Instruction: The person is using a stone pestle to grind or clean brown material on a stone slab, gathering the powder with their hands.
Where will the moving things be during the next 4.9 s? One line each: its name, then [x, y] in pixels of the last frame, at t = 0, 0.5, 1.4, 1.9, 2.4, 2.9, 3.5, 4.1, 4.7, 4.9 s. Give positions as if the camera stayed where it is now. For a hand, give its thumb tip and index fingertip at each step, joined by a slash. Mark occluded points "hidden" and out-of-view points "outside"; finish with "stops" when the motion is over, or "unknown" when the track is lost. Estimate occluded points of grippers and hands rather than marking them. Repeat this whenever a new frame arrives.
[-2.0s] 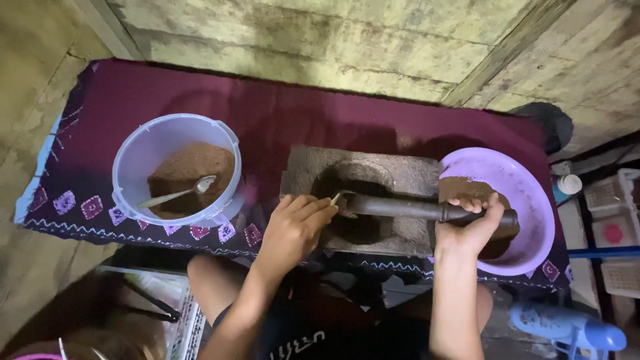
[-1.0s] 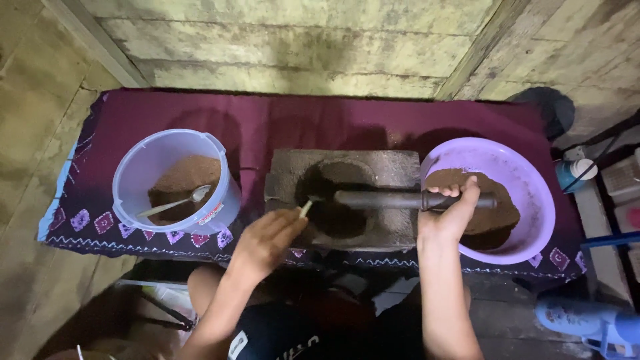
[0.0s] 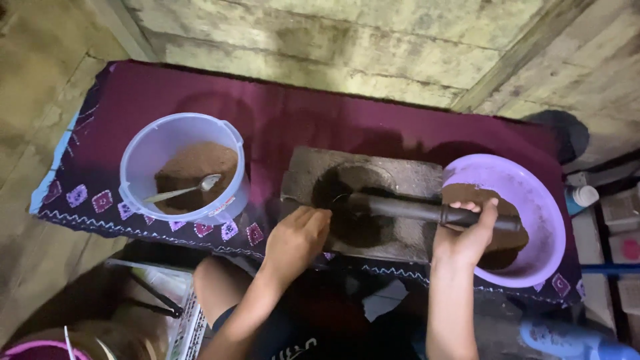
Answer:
left hand: [327, 217]/[331, 218] [339, 247]/[347, 232] [339, 218]/[336, 222] [329, 191]/[323, 197] [343, 184]/[339, 186] [343, 180]/[339, 181] [344, 189]/[342, 192] [345, 191]/[338, 196] [343, 178]/[330, 190] [347, 180]/[334, 189]
right hand: [498, 194]/[483, 211] [490, 202]/[478, 206] [511, 204]/[491, 211] [508, 204]/[490, 209] [506, 202]/[488, 209] [504, 202]/[487, 210] [502, 202]/[487, 211] [498, 200]/[485, 211] [499, 204]/[486, 220] [492, 216]/[482, 233]

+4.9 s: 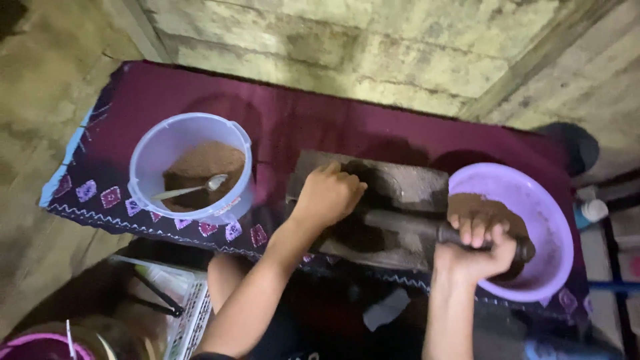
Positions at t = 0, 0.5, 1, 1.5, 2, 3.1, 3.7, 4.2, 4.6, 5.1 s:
long dark pestle: [440, 231] [413, 245] [413, 245] [425, 248] [444, 259] [418, 247] [417, 244] [410, 243] [425, 254] [433, 252]
left hand: [361, 183]/[347, 191] [358, 175]/[345, 182] [351, 171]/[340, 182] [348, 171]/[337, 183] [349, 177]/[337, 186] [349, 180]/[336, 187] [350, 184]/[337, 190] [355, 193]/[339, 189] [347, 185]/[338, 187] [348, 185]/[343, 183]
right hand: [506, 230]/[494, 246] [408, 255]/[424, 263] [413, 250]/[425, 258] [431, 260]/[440, 266] [466, 276]/[478, 283] [416, 252]/[430, 261] [413, 247]/[420, 258] [429, 223]/[442, 254] [424, 264]/[432, 275] [445, 271]/[458, 274]

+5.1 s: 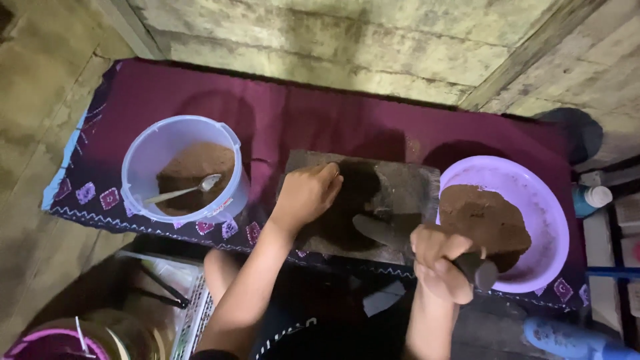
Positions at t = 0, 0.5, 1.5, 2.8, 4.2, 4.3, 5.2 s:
long dark pestle: [420, 247] [413, 248] [406, 244] [402, 238] [419, 245] [411, 243] [408, 246]
left hand: [335, 180]/[330, 179] [336, 182]/[329, 186] [337, 183]/[328, 186] [342, 180]/[342, 176] [349, 185]/[346, 178] [347, 185]/[345, 178] [343, 183]/[340, 178]
right hand: [432, 267]/[445, 269] [414, 262]/[421, 270] [406, 253]/[416, 268] [418, 248]/[430, 250] [429, 257]/[437, 264] [423, 254]/[430, 260] [408, 260]/[414, 266]

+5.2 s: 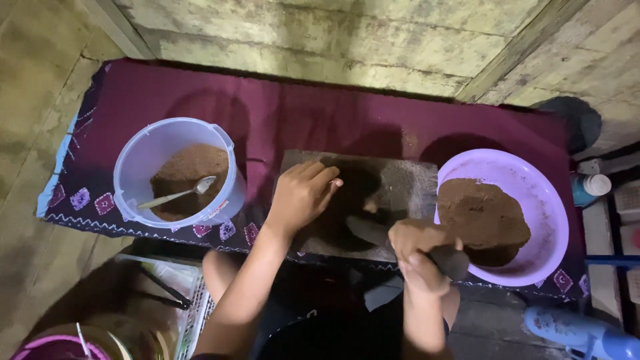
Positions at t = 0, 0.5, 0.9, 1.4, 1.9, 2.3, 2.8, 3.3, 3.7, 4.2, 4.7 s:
long dark pestle: [405, 244] [413, 241] [399, 237] [400, 236] [399, 230] [405, 241] [405, 237] [409, 239] [410, 242] [416, 244] [428, 247]
right hand: [405, 258]/[412, 264] [444, 262]/[427, 251] [390, 238]/[401, 247] [392, 236]/[404, 246] [390, 225]/[399, 242] [403, 246]/[408, 248] [409, 238]/[419, 247] [408, 241]/[418, 248] [410, 242]/[422, 250] [422, 251]/[434, 255] [468, 265]/[469, 270]

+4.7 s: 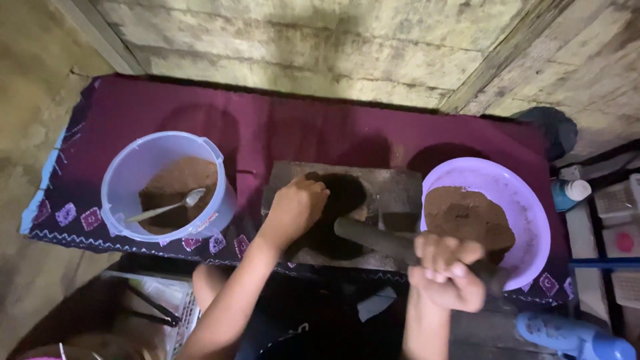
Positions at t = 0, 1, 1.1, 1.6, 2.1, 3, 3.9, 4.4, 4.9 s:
long dark pestle: [415, 252] [431, 258] [424, 254] [402, 268] [403, 263] [415, 257] [390, 244] [391, 238] [392, 237]
right hand: [453, 268]/[454, 272] [470, 270]/[471, 278] [453, 265]/[455, 272] [420, 275]/[428, 285] [405, 274]/[418, 279] [430, 274]/[440, 274] [389, 246]/[404, 256] [397, 243]/[412, 247] [399, 239]/[414, 242]

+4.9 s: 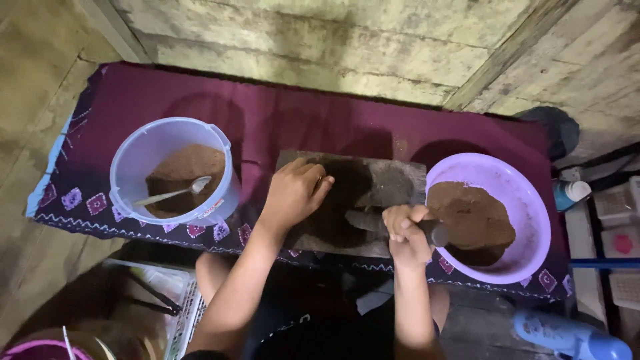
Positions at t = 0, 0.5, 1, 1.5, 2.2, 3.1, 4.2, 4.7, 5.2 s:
right hand: [402, 228]/[416, 231] [391, 229]/[404, 241] [397, 237]/[410, 239] [387, 230]/[400, 240] [389, 231]/[401, 235] [384, 225]/[398, 229] [383, 224]/[396, 230] [383, 224]/[395, 227] [379, 225]/[387, 238]

